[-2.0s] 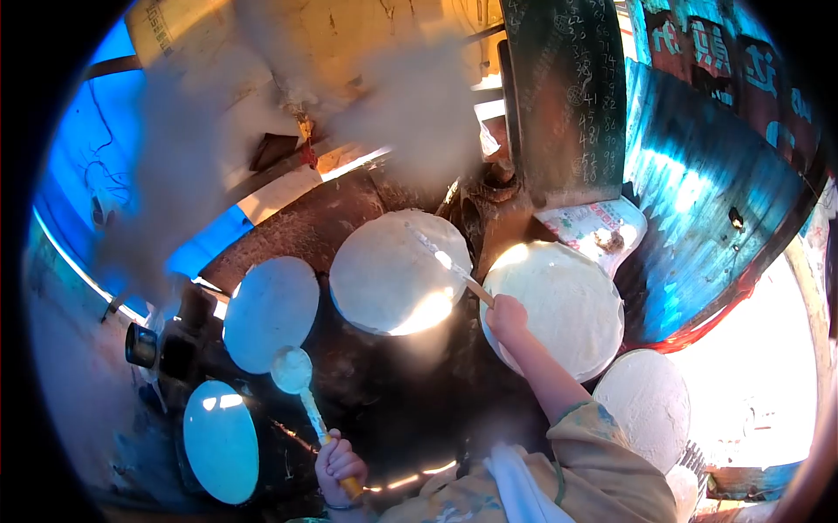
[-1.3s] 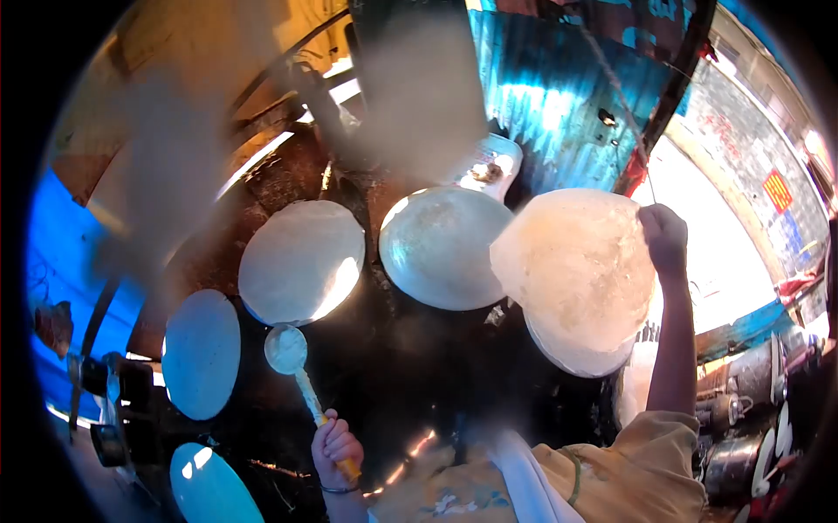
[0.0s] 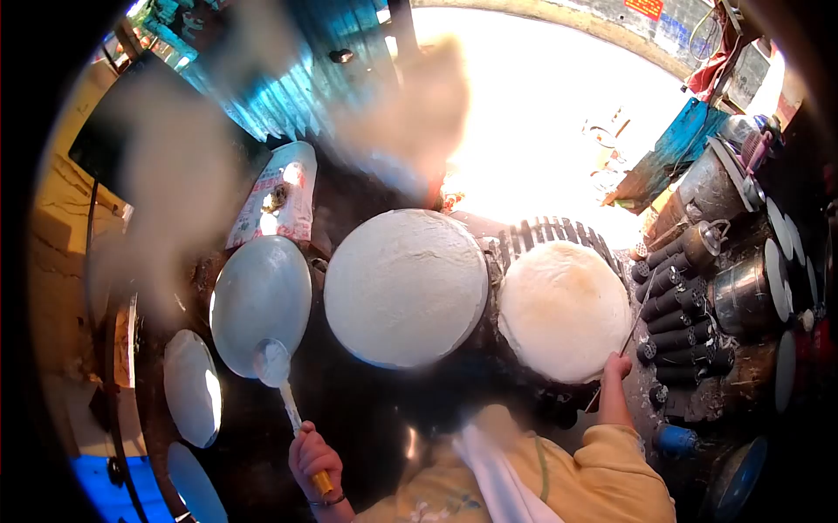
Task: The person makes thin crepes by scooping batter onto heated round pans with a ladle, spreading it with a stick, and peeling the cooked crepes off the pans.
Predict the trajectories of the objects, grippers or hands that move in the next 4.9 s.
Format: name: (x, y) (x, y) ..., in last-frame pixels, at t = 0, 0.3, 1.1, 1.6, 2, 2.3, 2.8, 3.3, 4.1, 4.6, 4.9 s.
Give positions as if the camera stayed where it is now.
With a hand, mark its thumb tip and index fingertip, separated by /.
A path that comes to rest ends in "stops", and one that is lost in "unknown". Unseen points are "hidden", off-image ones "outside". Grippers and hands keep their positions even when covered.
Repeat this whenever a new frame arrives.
metal ladle with yellow handle: (291, 405) (276, 503) outside outside outside outside outside outside outside (209, 347) (262, 307)
long flat spreading stick: (627, 340) (594, 310) (410, 336) (348, 370) (333, 513) outside outside outside (243, 518) (259, 328) (290, 315)
left hand: (295, 433)/(299, 425) (293, 516)/(291, 515) outside outside outside outside outside outside outside (225, 376)/(229, 369) (266, 336)/(267, 320)
right hand: (617, 349)/(616, 352) (577, 321)/(579, 323) (453, 355)/(451, 338) (392, 406)/(385, 389) (371, 509)/(362, 500) (387, 521)/(377, 512) outside outside (285, 517)/(263, 512) (292, 369)/(286, 348) (306, 356)/(310, 339)

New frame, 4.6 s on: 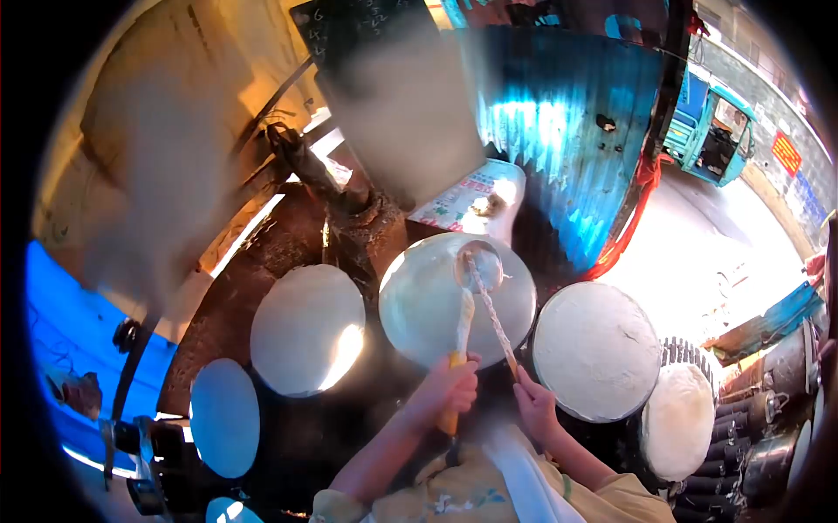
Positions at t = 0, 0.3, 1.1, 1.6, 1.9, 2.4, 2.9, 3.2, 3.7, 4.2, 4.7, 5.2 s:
metal ladle with yellow handle: (465, 324) (497, 310) (474, 269) (448, 261) (424, 285) (396, 309) (387, 353) (367, 349) (313, 355) (310, 352) (318, 352) (317, 356)
long flat spreading stick: (499, 329) (517, 331) (501, 318) (483, 297) (478, 298) (471, 300) (504, 296) (484, 279) (454, 297) (463, 296) (456, 271) (430, 299)
left hand: (474, 366)/(477, 359) (491, 339)/(492, 324) (456, 298)/(465, 279) (436, 293)/(442, 273) (411, 305)/(416, 282) (392, 349)/(388, 322) (393, 395)/(382, 370) (383, 406)/(370, 378) (338, 406)/(336, 381) (345, 405)/(336, 373) (350, 401)/(339, 369) (351, 401)/(339, 370)
right hand: (516, 384)/(520, 363) (517, 375)/(525, 361) (500, 341)/(501, 334) (487, 319)/(485, 314) (480, 312)/(479, 308) (474, 307)/(474, 308) (492, 298)/(490, 299) (481, 287)/(481, 290) (482, 306)/(481, 307) (498, 292)/(495, 290) (484, 287)/(483, 289) (473, 289)/(471, 289)

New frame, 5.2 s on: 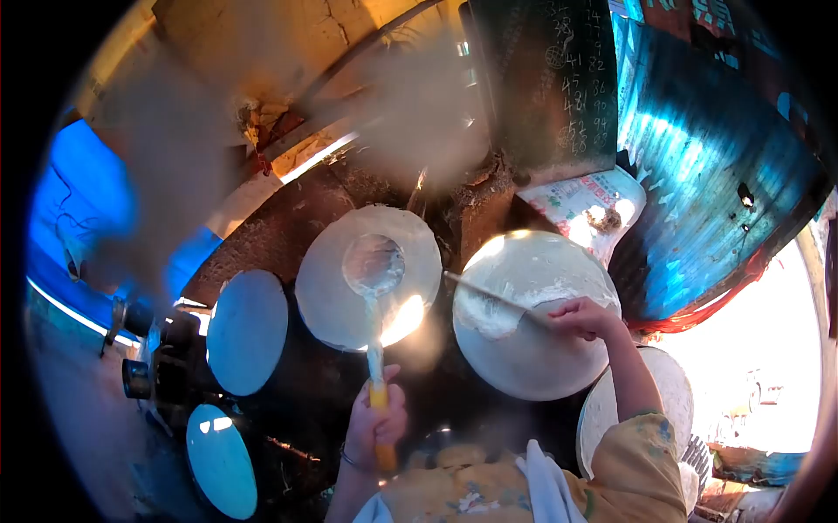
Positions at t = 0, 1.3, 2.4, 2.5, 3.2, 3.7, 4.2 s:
metal ladle with yellow handle: (375, 343) (306, 421) (369, 413) (373, 413) (405, 420) (398, 425) (385, 424)
long flat spreading stick: (517, 307) (505, 404) (559, 415) (572, 407) (549, 397) (539, 388) (561, 385)
left hand: (394, 408)/(394, 366) (314, 467)/(322, 439) (366, 460)/(382, 434) (369, 460)/(385, 432) (393, 461)/(414, 439) (389, 468)/(406, 444) (378, 468)/(395, 443)
right hand: (566, 320)/(563, 317) (472, 424)/(470, 417) (545, 450)/(543, 444) (552, 444)/(551, 437) (534, 407)/(547, 393) (541, 394)/(547, 379) (551, 403)/(555, 388)

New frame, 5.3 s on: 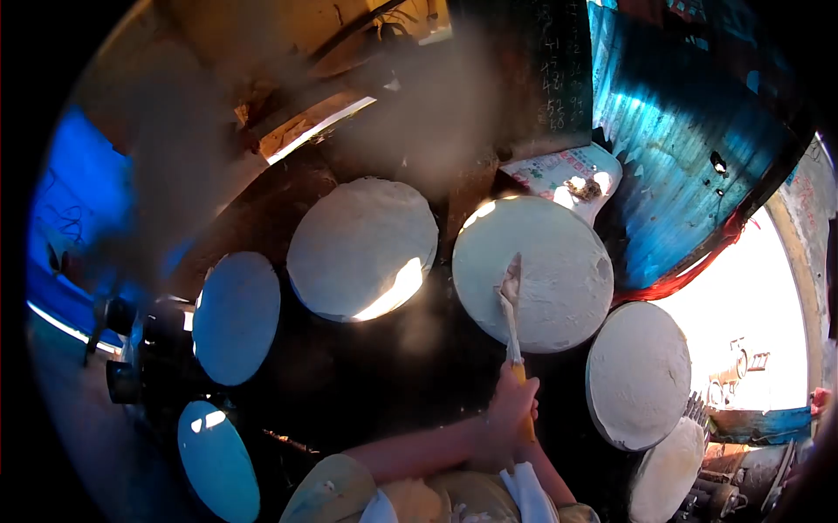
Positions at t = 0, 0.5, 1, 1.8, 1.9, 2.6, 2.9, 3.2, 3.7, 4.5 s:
metal ladle with yellow handle: (512, 340) (443, 306) (385, 326) (327, 359) (401, 358) (538, 368) (513, 370) (513, 348) (594, 311) (590, 296)
long flat spreading stick: hidden (541, 306) (574, 292) (533, 398) (559, 410) (576, 409) (584, 415) (589, 411) (606, 342) (596, 351)
left hand: (535, 374)/(522, 361) (470, 347)/(478, 339) (379, 369)/(396, 352) (342, 413)/(348, 394) (402, 424)/(408, 405) (508, 407)/(511, 393) (500, 429)/(506, 414) (506, 393)/(514, 384) (584, 343)/(581, 326) (591, 327)/(590, 320)
right hand: (526, 382)/(520, 373) (530, 362)/(528, 340) (583, 336)/(587, 322) (519, 423)/(522, 414) (547, 425)/(548, 417) (559, 435)/(563, 428) (561, 443)/(565, 436) (568, 440)/(573, 433) (592, 386)/(602, 379) (603, 352)/(595, 352)

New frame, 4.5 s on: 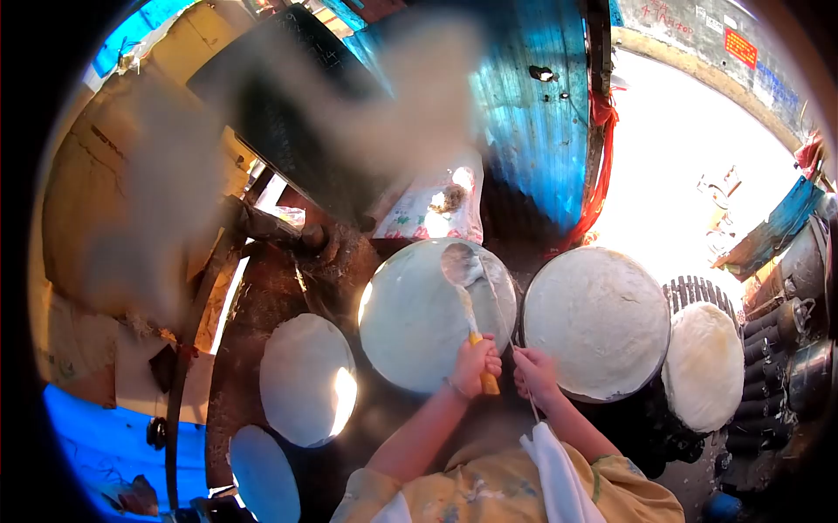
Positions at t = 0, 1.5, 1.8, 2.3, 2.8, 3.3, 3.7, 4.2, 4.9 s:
metal ladle with yellow handle: (470, 314) outside outside outside outside outside outside outside outside
long flat spreading stick: (513, 350) (313, 474) (317, 462) (319, 501) outside outside outside (156, 437) (336, 342)
thin round crepe: (264, 475) (264, 475) (264, 475) (264, 475) (264, 475) (264, 475) (264, 475) (211, 435) (463, 416)
left hand: (487, 338)/(488, 331) outside outside outside outside outside outside outside outside
right hand: (518, 347)/(514, 351) (320, 478)/(327, 481) (326, 466)/(334, 470) (331, 500)/(342, 503) outside outside outside/(267, 520) (191, 450)/(194, 450) (370, 366)/(382, 357)

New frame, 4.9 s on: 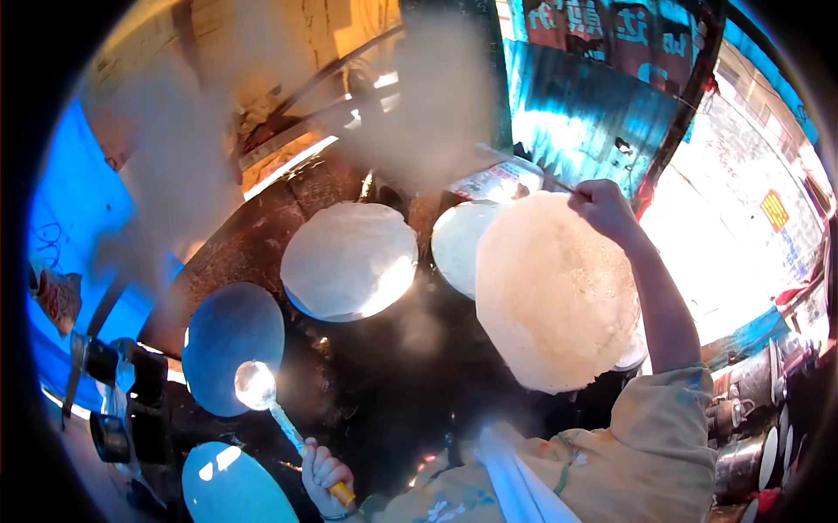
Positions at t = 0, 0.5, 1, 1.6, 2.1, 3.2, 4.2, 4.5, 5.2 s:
metal ladle with yellow handle: (288, 429) (470, 377) (570, 343) (436, 465) outside outside outside (234, 398) (226, 321)
long flat spreading stick: (550, 179) (724, 354) (678, 437) (668, 386) (449, 403) outside outside (272, 375) (272, 345)
thin round crepe: (559, 292) (663, 323) (656, 393) (664, 389) hidden hidden hidden hidden hidden
left hand: (305, 448)/(308, 442) (466, 394)/(486, 389) (562, 356)/(579, 349) (448, 474)/(457, 462) outside outside outside (264, 412)/(257, 401) (234, 347)/(227, 332)
right hand: (570, 199)/(573, 201) (708, 356)/(705, 358) (664, 439)/(662, 441) (665, 380)/(661, 385) (491, 416)/(486, 420) outside (375, 516)/(355, 515) (313, 399)/(302, 386) (274, 342)/(275, 336)

